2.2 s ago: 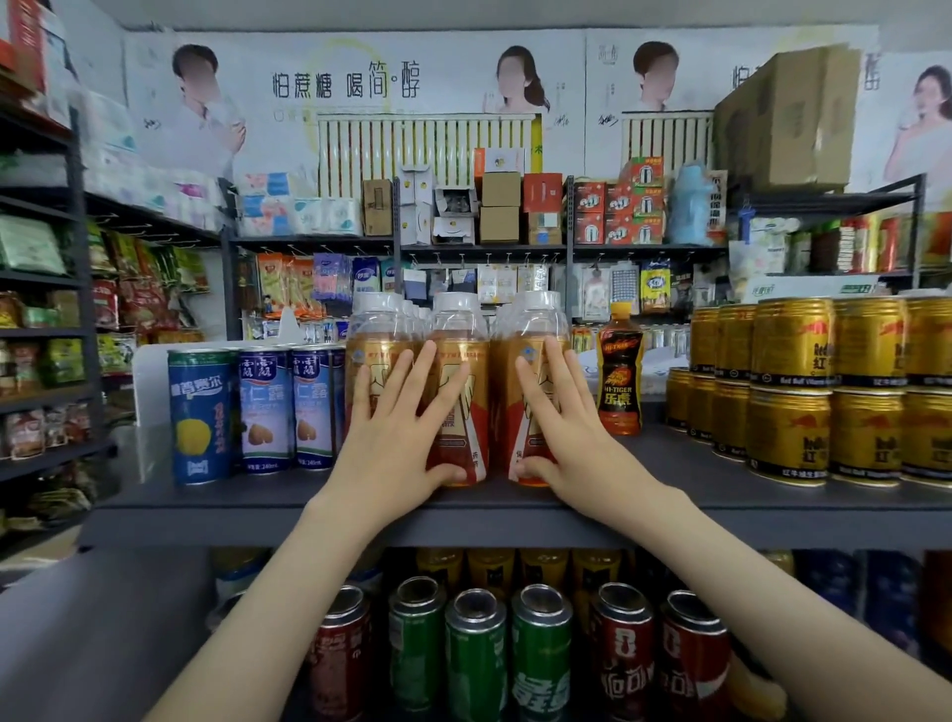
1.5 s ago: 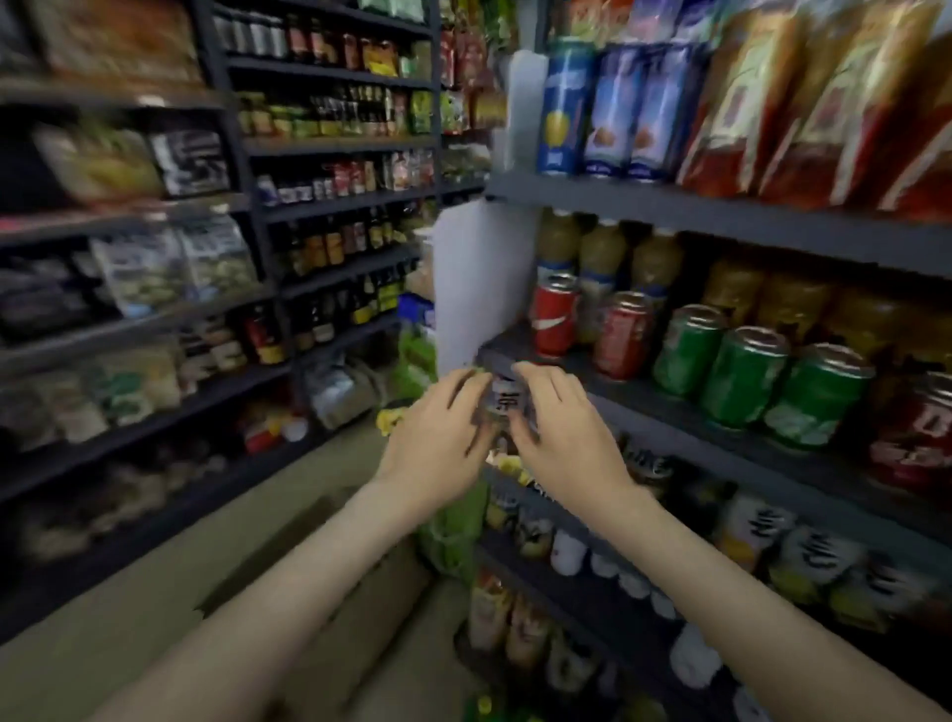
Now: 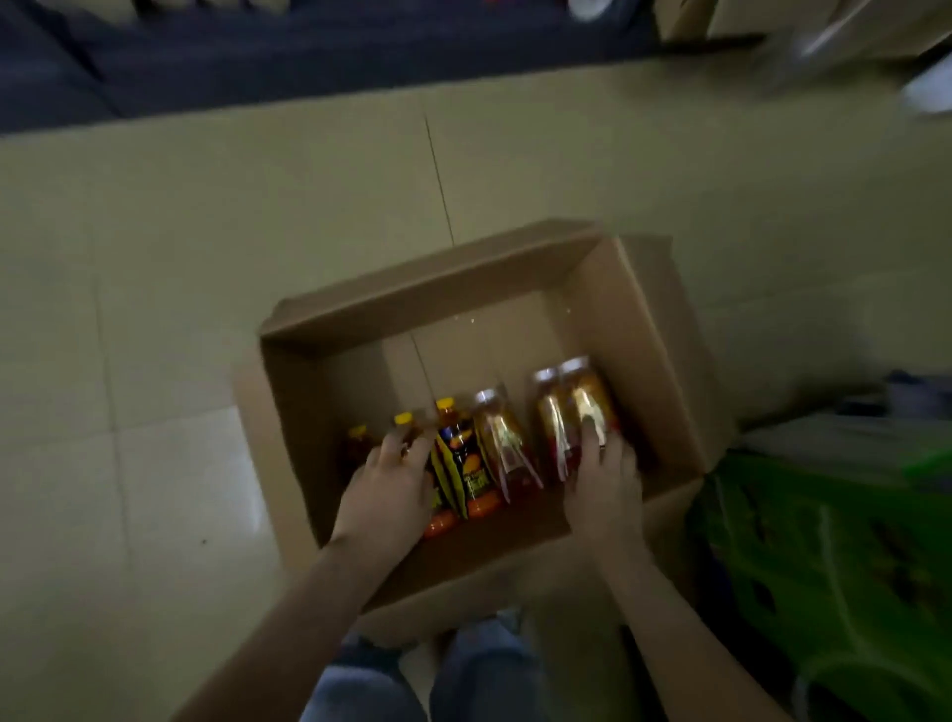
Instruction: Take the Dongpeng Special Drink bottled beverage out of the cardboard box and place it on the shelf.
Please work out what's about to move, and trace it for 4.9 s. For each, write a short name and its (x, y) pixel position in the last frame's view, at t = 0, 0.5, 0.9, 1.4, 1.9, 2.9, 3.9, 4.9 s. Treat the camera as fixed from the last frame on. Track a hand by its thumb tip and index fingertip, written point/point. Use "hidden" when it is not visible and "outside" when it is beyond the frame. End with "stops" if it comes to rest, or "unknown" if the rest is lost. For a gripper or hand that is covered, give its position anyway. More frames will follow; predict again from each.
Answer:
Dongpeng bottle with clear cap: (591, 405) (574, 412) (430, 447) (399, 448) hidden hidden hidden hidden
left hand: (428, 469)/(429, 416) (478, 466)/(483, 424) (448, 437)/(405, 390) (402, 437)/(365, 388) unknown
right hand: (571, 477)/(590, 417) (545, 445)/(584, 384) (445, 464)/(448, 402) (489, 460)/(524, 430) unknown

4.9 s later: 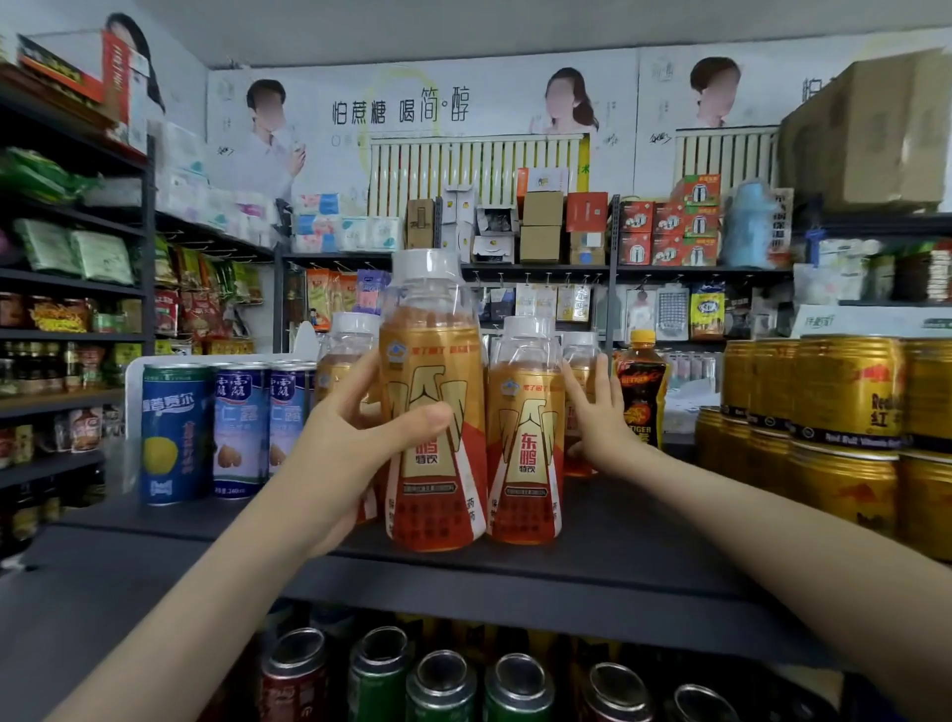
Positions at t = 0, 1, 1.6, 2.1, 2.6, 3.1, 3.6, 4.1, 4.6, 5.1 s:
Dongpeng bottle with clear cap: (433, 405) (628, 434) (590, 422) (583, 413) (596, 419) (596, 419) hidden hidden hidden hidden
left hand: (466, 431)/(432, 341) (578, 489)/(569, 357) (550, 532)/(551, 378) (549, 540)/(551, 383) (547, 533)/(557, 401) outside unknown
right hand: (583, 446)/(564, 355) (594, 434)/(653, 330) (573, 486)/(583, 367) (574, 472)/(575, 368) (600, 469)/(595, 375) outside outside outside outside outside

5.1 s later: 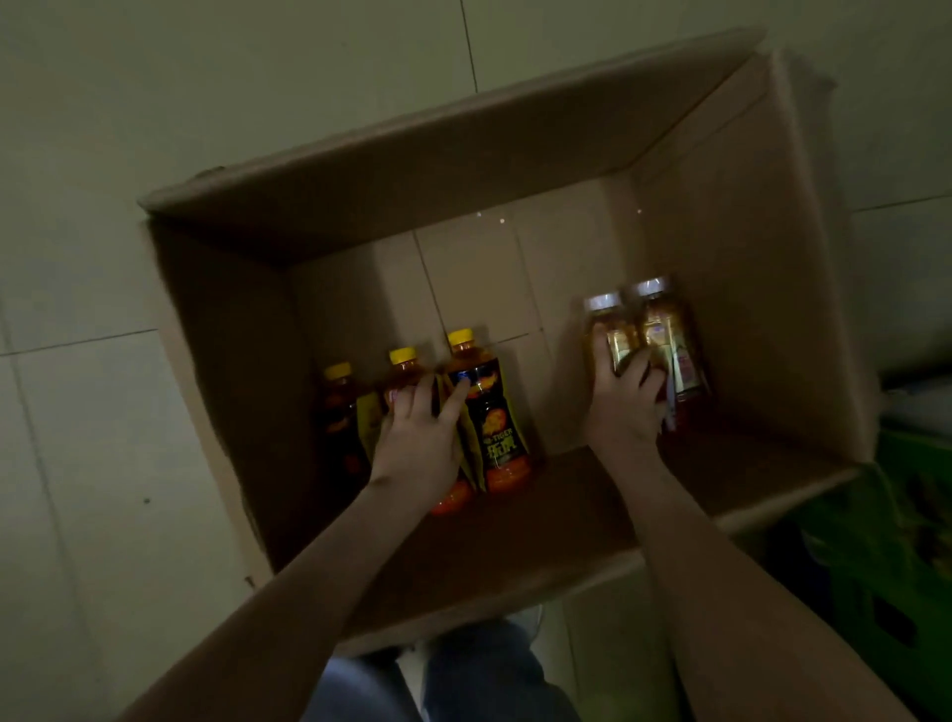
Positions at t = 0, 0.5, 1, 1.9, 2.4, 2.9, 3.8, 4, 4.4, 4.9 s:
Dongpeng bottle with clear cap: (616, 357) (527, 355) (542, 352) hidden hidden hidden hidden hidden hidden hidden
Dongpeng bottle with clear cap: (671, 350) (658, 341) (611, 365) hidden hidden hidden hidden hidden hidden hidden
left hand: (454, 431)/(457, 367) (552, 399)/(516, 324) (573, 400)/(546, 293) unknown
right hand: (590, 410)/(606, 323) (626, 375)/(691, 322) (584, 375)/(632, 335) unknown

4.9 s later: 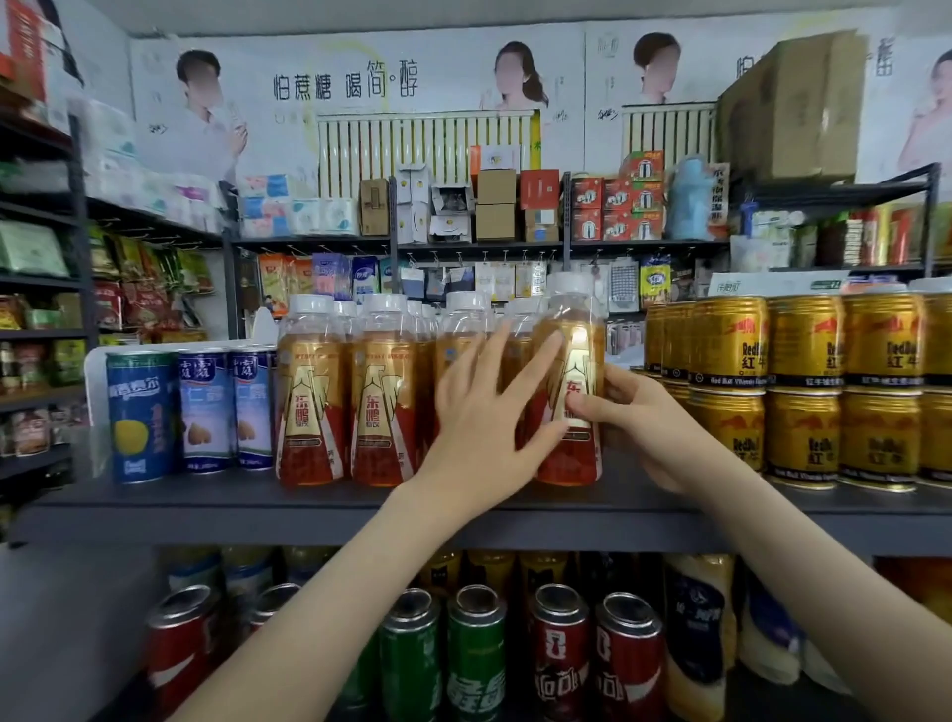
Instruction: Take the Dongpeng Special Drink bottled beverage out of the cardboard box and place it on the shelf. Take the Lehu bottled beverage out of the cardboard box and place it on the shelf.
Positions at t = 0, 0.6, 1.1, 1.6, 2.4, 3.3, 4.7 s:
Dongpeng bottle with clear cap: (570, 384) (540, 391) (530, 390) (544, 378) stops
left hand: (566, 414)/(558, 325) (495, 431)/(481, 347) (496, 449)/(472, 345) (448, 461)/(433, 391) outside outside outside
right hand: (566, 403)/(558, 371) (528, 404)/(566, 321) (500, 443)/(529, 332) (475, 446)/(487, 382) outside outside outside

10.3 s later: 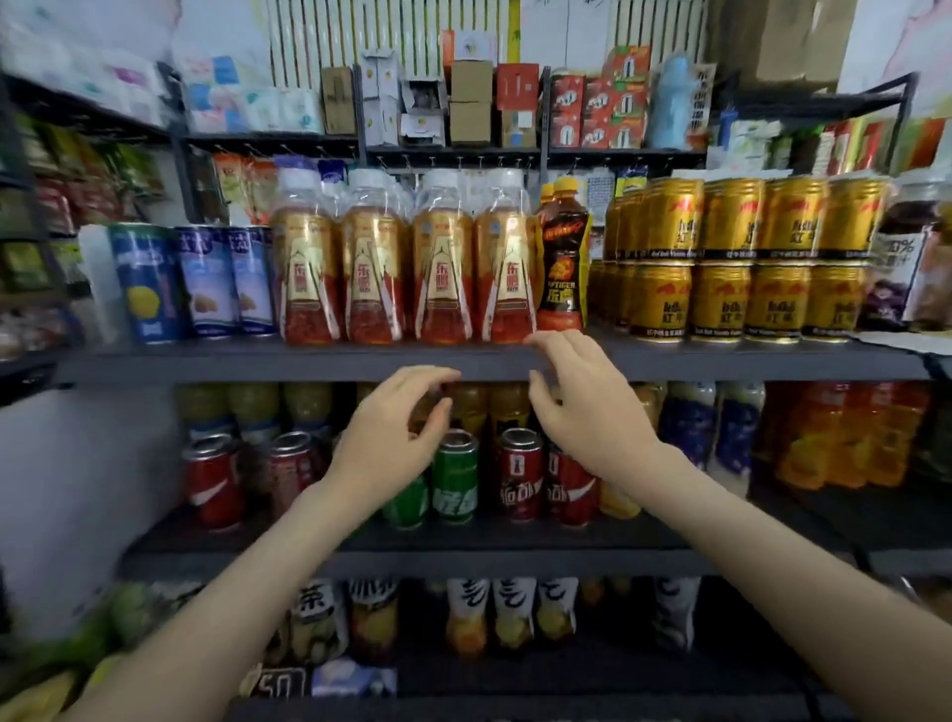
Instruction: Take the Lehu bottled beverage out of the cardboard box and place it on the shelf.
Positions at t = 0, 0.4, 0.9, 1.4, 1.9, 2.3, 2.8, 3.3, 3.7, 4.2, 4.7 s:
black Lehu bottle with yellow cap: hidden hidden outside outside outside outside outside outside (139, 607) (513, 325) (576, 267)
left hand: (445, 399)/(458, 369) outside outside outside outside outside outside outside (114, 692)/(113, 507) (517, 389)/(455, 223) (547, 292)/(540, 209)
right hand: (530, 370)/(523, 335) (237, 707)/(230, 652) outside outside outside outside outside outside (108, 658)/(196, 476) (510, 342)/(519, 261) (588, 274)/(579, 231)

